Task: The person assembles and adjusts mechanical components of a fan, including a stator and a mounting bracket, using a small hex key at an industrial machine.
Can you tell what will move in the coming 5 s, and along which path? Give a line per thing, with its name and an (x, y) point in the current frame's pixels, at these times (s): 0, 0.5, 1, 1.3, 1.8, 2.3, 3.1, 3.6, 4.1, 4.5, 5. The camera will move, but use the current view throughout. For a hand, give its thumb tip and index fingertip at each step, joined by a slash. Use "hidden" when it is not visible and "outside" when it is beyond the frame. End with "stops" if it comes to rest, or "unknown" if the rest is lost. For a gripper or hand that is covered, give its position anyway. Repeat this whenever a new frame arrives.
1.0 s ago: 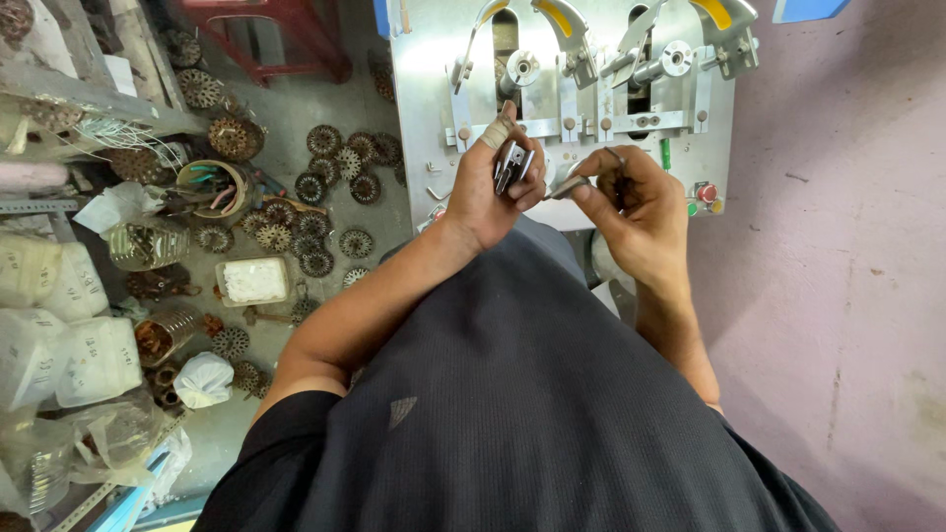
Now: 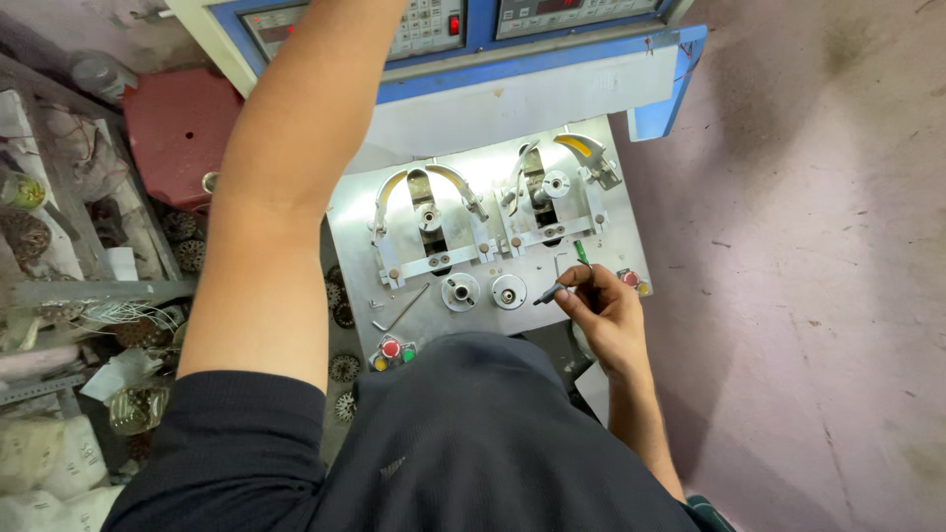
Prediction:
slotted metal block: hidden hidden hidden (516, 235) (499, 330) (515, 348) (503, 318) (494, 324) (489, 322) (472, 333) (446, 349)
small flat metal bar: (550, 294) (542, 288) (574, 254) (542, 245) (520, 338) (533, 348) (510, 319) (499, 325) hidden hidden hidden
small hex key: (587, 270) (568, 253) (617, 226) (596, 210) (579, 334) (614, 375) (561, 283) (530, 272) (563, 262) (518, 314) (491, 334)
right hand: (556, 294)/(561, 285) (548, 287)/(551, 279) (581, 255)/(580, 239) (551, 250)/(556, 234) (513, 337)/(526, 320) (529, 355)/(545, 349) (519, 317)/(532, 307) (506, 324)/(519, 306) (550, 273)/(530, 256) (514, 310)/(515, 296) (492, 326)/(488, 313)

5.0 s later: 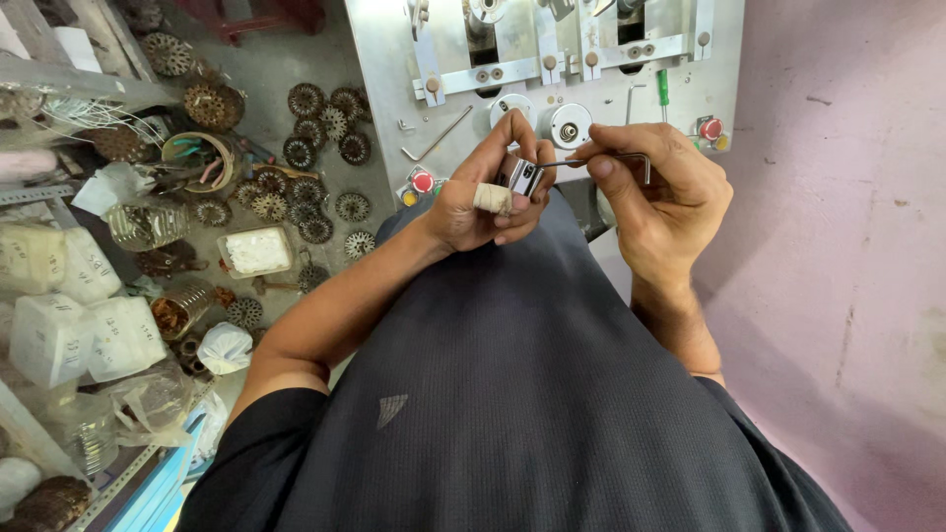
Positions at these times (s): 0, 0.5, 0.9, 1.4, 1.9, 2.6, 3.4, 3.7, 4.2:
slotted metal block: (522, 177) (493, 176) (492, 170) (497, 174) (498, 178) stops
small hex key: (594, 160) (542, 164) (540, 177) (546, 187) (564, 184) (538, 196) (537, 202) (531, 199) (554, 183)
left hand: (525, 200)/(524, 156) (498, 206)/(497, 157) (499, 198)/(498, 152) (496, 200)/(500, 152) (497, 203)/(499, 155) (498, 206)/(502, 160) (494, 208)/(499, 160) stops
right hand: (596, 149)/(599, 129) (545, 159)/(551, 144) (530, 187)/(538, 169) (531, 182)/(550, 164) (522, 185)/(544, 172) (535, 184)/(520, 189) (512, 200)/(535, 186) (520, 191)/(519, 190) (525, 177)/(555, 169)

